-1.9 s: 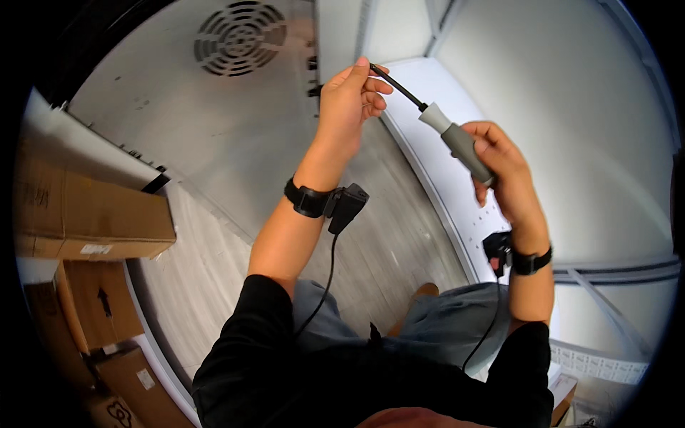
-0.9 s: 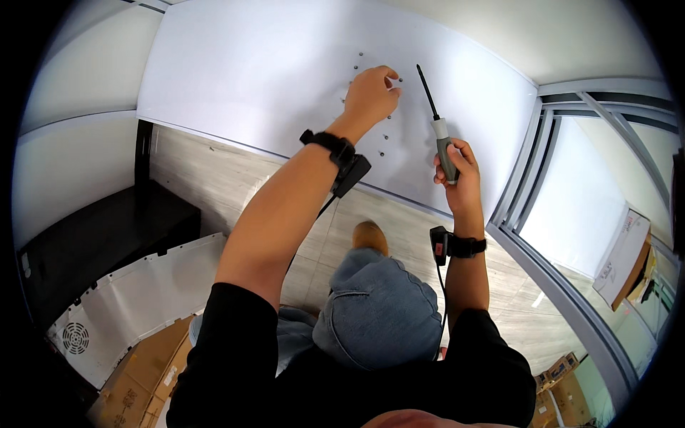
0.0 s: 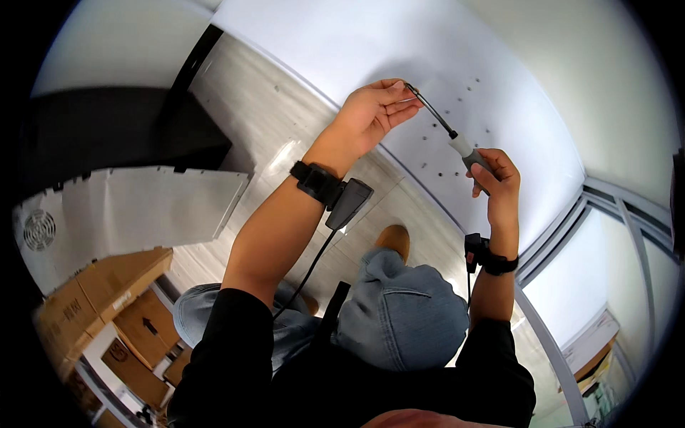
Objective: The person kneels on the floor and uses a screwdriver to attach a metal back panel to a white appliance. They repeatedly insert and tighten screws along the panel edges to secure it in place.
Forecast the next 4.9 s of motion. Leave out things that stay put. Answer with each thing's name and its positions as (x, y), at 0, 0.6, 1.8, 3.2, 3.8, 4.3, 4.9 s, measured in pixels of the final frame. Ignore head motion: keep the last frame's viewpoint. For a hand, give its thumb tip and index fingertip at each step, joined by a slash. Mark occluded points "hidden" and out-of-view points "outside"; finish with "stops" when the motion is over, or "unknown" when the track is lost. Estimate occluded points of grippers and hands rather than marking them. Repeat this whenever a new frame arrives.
gray-handled screwdriver: (460, 144) (258, 118) (144, 189) (135, 186) stops
small metal screw: (407, 85) (197, 119) (112, 143) (95, 167) (93, 168) (96, 164) (97, 163)
left hand: (399, 84)/(406, 87) (191, 118)/(199, 118) (114, 146)/(120, 141) (116, 153)/(124, 147) (114, 154)/(124, 143) (114, 153)/(122, 146) (119, 148)/(127, 148)
right hand: (474, 165)/(474, 154) (290, 130)/(279, 108) (156, 222)/(149, 200) (140, 224)/(154, 205) (139, 207)/(157, 227) (144, 213)/(156, 207) (149, 229)/(159, 212)

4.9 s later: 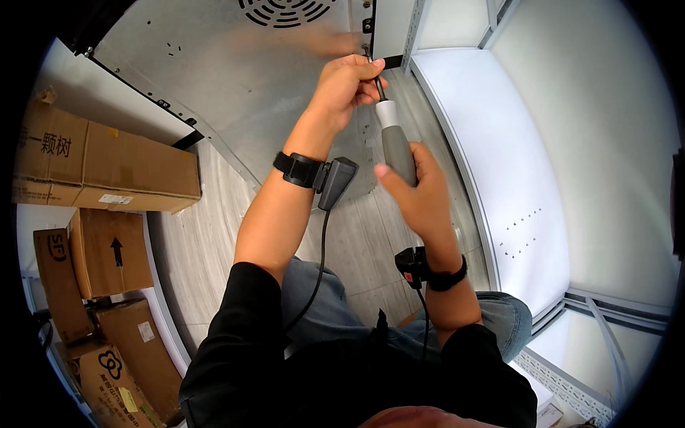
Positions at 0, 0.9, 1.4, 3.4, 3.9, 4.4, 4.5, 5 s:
gray-handled screwdriver: (386, 112) (413, 120) (575, 195) (493, 177) (291, 189) (173, 173) (166, 173) (172, 161)
small metal screw: hidden hidden hidden (438, 139) (241, 138) (165, 89) (165, 85) (164, 83)
left hand: (378, 62)/(380, 71) (375, 53)/(397, 61) (538, 138)/(541, 151) (434, 135)/(440, 139) (233, 135)/(244, 138) (160, 93)/(173, 90) (160, 88)/(174, 85) (160, 85)/(171, 86)
right hand: (384, 166)/(390, 158) (429, 164)/(415, 158) (590, 221)/(581, 210) (511, 194)/(509, 176) (324, 230)/(323, 187) (181, 221)/(194, 184) (172, 220)/(187, 184) (157, 214)/(175, 180)

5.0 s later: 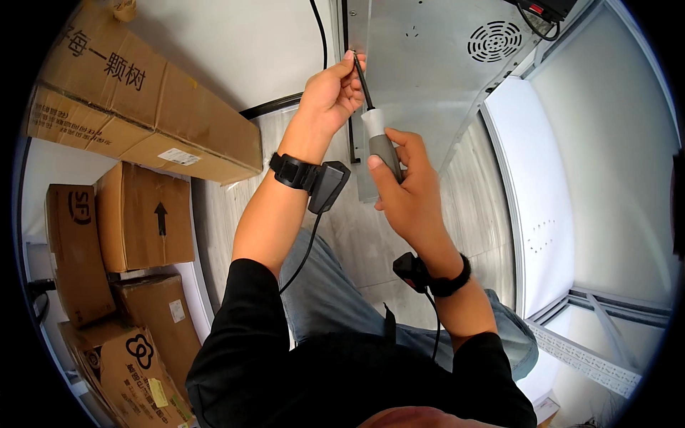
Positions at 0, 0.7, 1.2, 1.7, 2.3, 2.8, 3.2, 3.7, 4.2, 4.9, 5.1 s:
gray-handled screwdriver: (374, 121) (373, 121) (371, 119) (365, 118) (365, 119) (366, 128) (482, 167) (554, 218) (542, 230) (546, 225) (543, 206)
small metal screw: hidden hidden hidden hidden hidden hidden hidden hidden (551, 197) (551, 192) (545, 170)
left hand: (349, 53)/(361, 58) (359, 60)/(368, 68) (366, 65)/(370, 73) (359, 64)/(371, 67) (352, 55)/(379, 56) (351, 55)/(377, 59) (438, 104)/(453, 117) (547, 180)/(542, 187) (543, 195)/(543, 191) (551, 188)/(549, 189) (541, 167)/(541, 170)
right hand: (377, 160)/(388, 137) (363, 171)/(387, 145) (380, 155)/(367, 161) (381, 154)/(357, 164) (364, 165)/(371, 159) (373, 175)/(371, 170) (494, 197)/(497, 186) (562, 233)/(558, 226) (544, 242)/(541, 237) (549, 237)/(547, 232) (549, 218)/(546, 212)

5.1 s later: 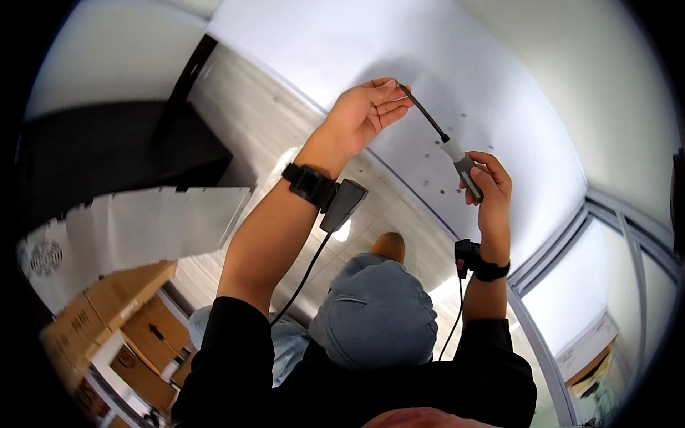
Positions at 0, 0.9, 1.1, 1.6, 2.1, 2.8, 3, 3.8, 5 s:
gray-handled screwdriver: (452, 149) (130, 266) (128, 286) (144, 293) (141, 288) stops
small metal screw: (399, 85) (120, 263) (115, 272) (112, 265) (107, 264) (103, 285) stops
left hand: (391, 82)/(399, 86) (123, 252)/(125, 249) (117, 262)/(118, 260) (116, 259)/(117, 250) (115, 261)/(114, 248) (114, 259)/(114, 248) (114, 259)/(114, 248) (120, 264)/(125, 261) (119, 265)/(124, 262)
right hand: (475, 170)/(465, 157) (131, 277)/(130, 264) (139, 301)/(130, 284) (160, 314)/(156, 297) (152, 315)/(151, 300) (153, 314)/(151, 298) (151, 315)/(149, 299) (151, 319)/(159, 305) (147, 316)/(160, 308)

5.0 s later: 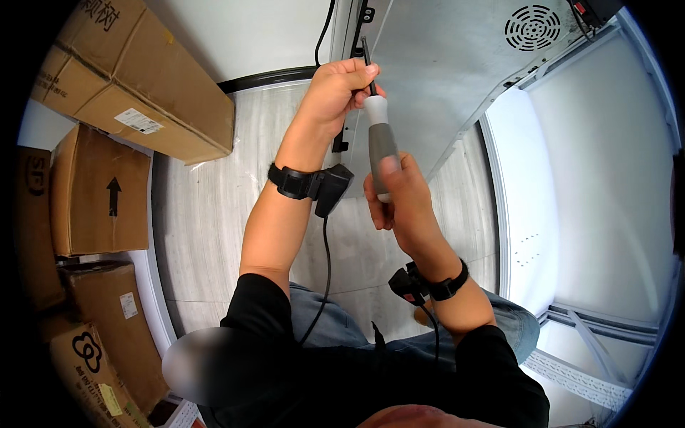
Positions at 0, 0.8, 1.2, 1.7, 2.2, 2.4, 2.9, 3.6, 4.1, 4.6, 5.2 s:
gray-handled screwdriver: (376, 109) (378, 107) (379, 124) (499, 171) (547, 230) (517, 253) (514, 277) (511, 275) (512, 256) (484, 215) (439, 182)
small metal screw: hidden hidden hidden hidden hidden (515, 250) (515, 250) (514, 249) (531, 222) (476, 180) (404, 175)
left hand: (375, 66)/(381, 73) (381, 61)/(382, 76) (389, 82)/(396, 69) (484, 138)/(478, 131) (507, 207)/(506, 203) (507, 221)/(507, 219) (523, 245)/(525, 240) (501, 247)/(506, 245) (520, 214)/(518, 218) (462, 176)/(463, 179) (392, 173)/(395, 174)
right hand: (389, 154)/(374, 165) (385, 149)/(366, 158) (399, 170)/(370, 174) (504, 201)/(502, 197) (545, 249)/(548, 236) (515, 267)/(518, 257) (511, 287)/(512, 281) (508, 284)/(509, 278) (512, 268)/(513, 259) (490, 228)/(488, 216) (454, 189)/(450, 179)

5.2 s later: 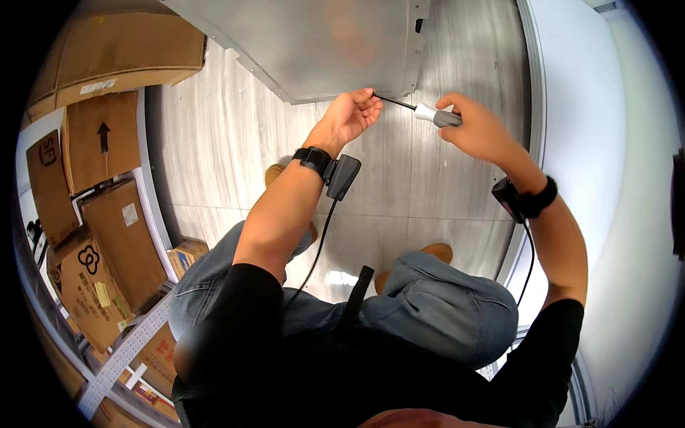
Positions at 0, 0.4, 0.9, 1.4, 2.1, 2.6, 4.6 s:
gray-handled screwdriver: (424, 112) (410, 122) (384, 110) (380, 109) (379, 105) stops
small metal screw: (374, 94) (373, 100) (375, 69) (385, 65) stops
left hand: (369, 90)/(373, 92) (367, 98)/(373, 97) (372, 65)/(373, 64) (383, 61)/(377, 59) stops
right hand: (446, 130)/(445, 112) (427, 139)/(429, 125) (382, 130)/(391, 123) (375, 127)/(380, 122) (375, 121)/(379, 117) (376, 119)/(380, 114) (386, 125)/(382, 129)

